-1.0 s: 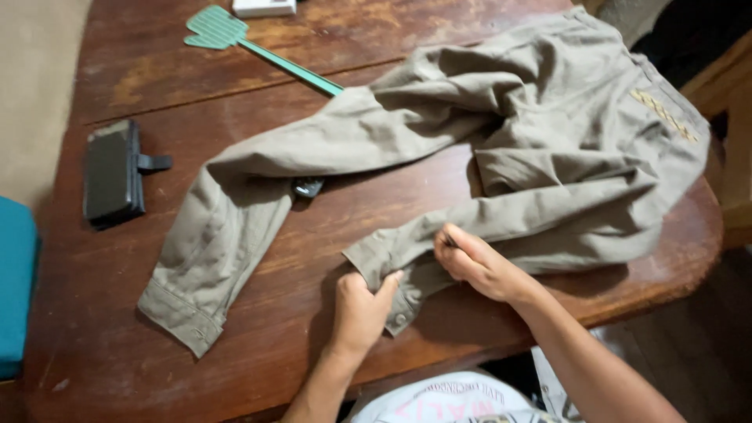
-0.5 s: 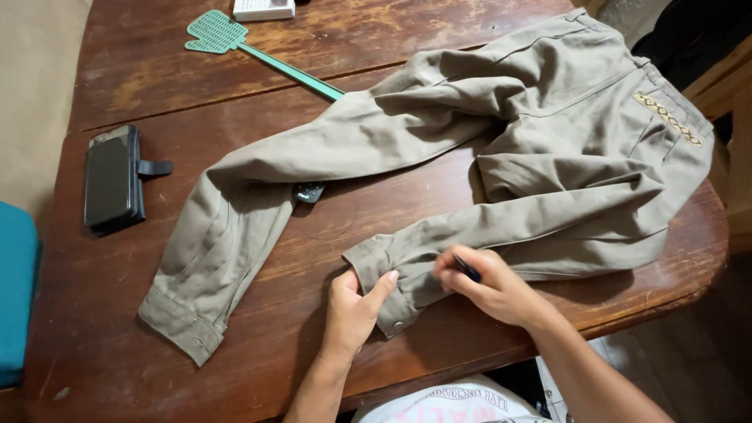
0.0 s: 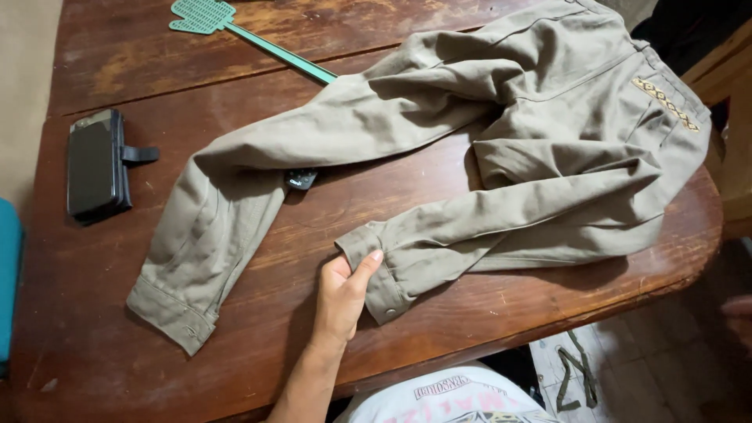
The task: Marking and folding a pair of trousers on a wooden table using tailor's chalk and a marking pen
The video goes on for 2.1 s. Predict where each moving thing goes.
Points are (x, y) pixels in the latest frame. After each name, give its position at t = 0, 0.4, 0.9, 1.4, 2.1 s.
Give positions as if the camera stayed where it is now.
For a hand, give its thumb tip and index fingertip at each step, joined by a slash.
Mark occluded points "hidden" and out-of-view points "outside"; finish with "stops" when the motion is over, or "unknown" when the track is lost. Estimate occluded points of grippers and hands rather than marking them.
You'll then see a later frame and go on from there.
small black tool with metal tip: (472, 256) (478, 254) (448, 238) (414, 267) (403, 264)
right hand: (657, 330)/(652, 283) (464, 267)/(460, 242) (431, 246)/(434, 241) (412, 273)/(411, 274) (404, 273)/(415, 278)

